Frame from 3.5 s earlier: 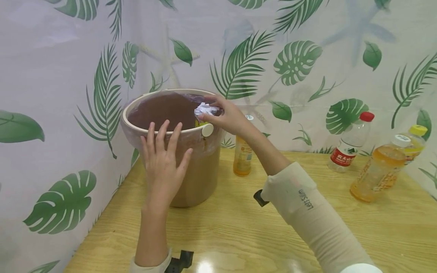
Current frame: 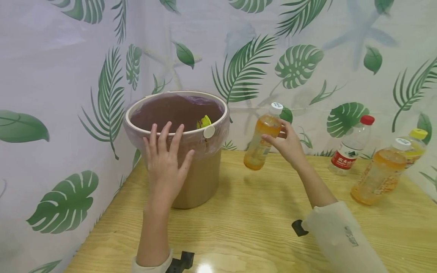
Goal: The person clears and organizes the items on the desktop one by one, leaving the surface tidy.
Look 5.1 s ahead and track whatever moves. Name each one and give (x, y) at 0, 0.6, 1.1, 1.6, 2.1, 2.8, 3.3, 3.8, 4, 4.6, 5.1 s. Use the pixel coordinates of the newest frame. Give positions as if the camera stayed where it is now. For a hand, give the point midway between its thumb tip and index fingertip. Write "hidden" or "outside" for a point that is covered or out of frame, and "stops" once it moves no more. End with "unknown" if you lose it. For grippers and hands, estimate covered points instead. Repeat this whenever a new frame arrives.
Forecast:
orange-label bottle with white cap: (264, 137) (270, 124) (273, 116) (275, 112) (281, 103) (288, 92) (278, 89) (259, 92) (254, 92) (238, 95) (223, 100)
right hand: (272, 128) (279, 116) (282, 110) (285, 105) (292, 97) (305, 89) (296, 89) (278, 92) (273, 92) (260, 93) (244, 95)

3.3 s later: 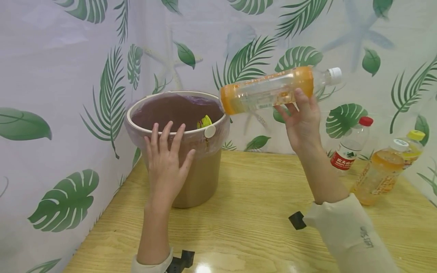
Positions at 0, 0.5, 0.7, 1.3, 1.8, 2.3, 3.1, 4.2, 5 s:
orange-label bottle with white cap: (278, 89) (259, 92) (254, 92) (239, 95) (224, 100) (213, 105) (201, 126) stops
right hand: (296, 89) (278, 93) (273, 93) (260, 93) (244, 95) (232, 100) (242, 103) (369, 127) (400, 156)

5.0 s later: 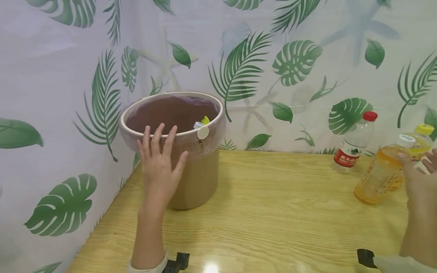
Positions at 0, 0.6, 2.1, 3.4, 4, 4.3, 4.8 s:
orange-label bottle with white cap: (383, 171) (383, 171) (385, 171) (362, 150) (335, 147) (326, 147) (310, 144)
right hand: (407, 152) (393, 162) (382, 169) (362, 150) (340, 148) (332, 147) (318, 141)

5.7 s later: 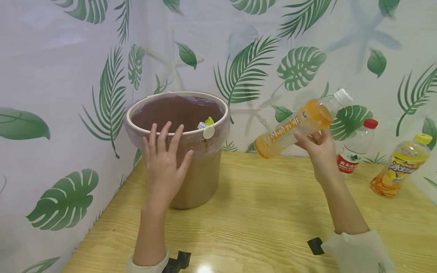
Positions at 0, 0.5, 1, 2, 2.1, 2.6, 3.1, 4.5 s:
orange-label bottle with white cap: (301, 125) (297, 108) (292, 90) (246, 90) (243, 92) (232, 97) (202, 115) (192, 125)
right hand: (302, 125) (297, 110) (292, 92) (253, 90) (250, 92) (241, 97) (240, 100) (303, 114)

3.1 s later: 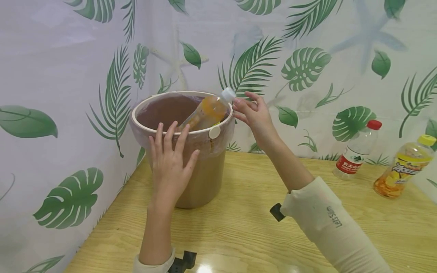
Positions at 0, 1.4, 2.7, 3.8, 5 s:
orange-label bottle with white cap: (205, 115) (197, 124) stops
right hand: (246, 100) (308, 114) (420, 151) (411, 151) (411, 154)

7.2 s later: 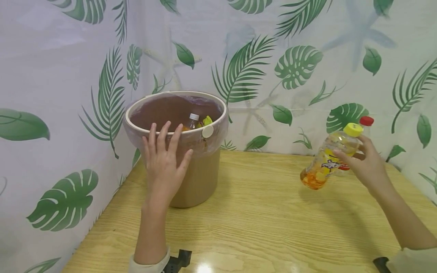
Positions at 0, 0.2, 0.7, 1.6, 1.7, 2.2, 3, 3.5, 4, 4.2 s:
iced tea bottle with yellow cap: (330, 157) (326, 156) (317, 152) (305, 142) (304, 141) (300, 134) (292, 121) (287, 113) (286, 103) (282, 99)
right hand: (341, 140) (336, 140) (330, 136) (321, 128) (320, 127) (317, 120) (311, 110) (311, 102) (313, 94) (309, 90)

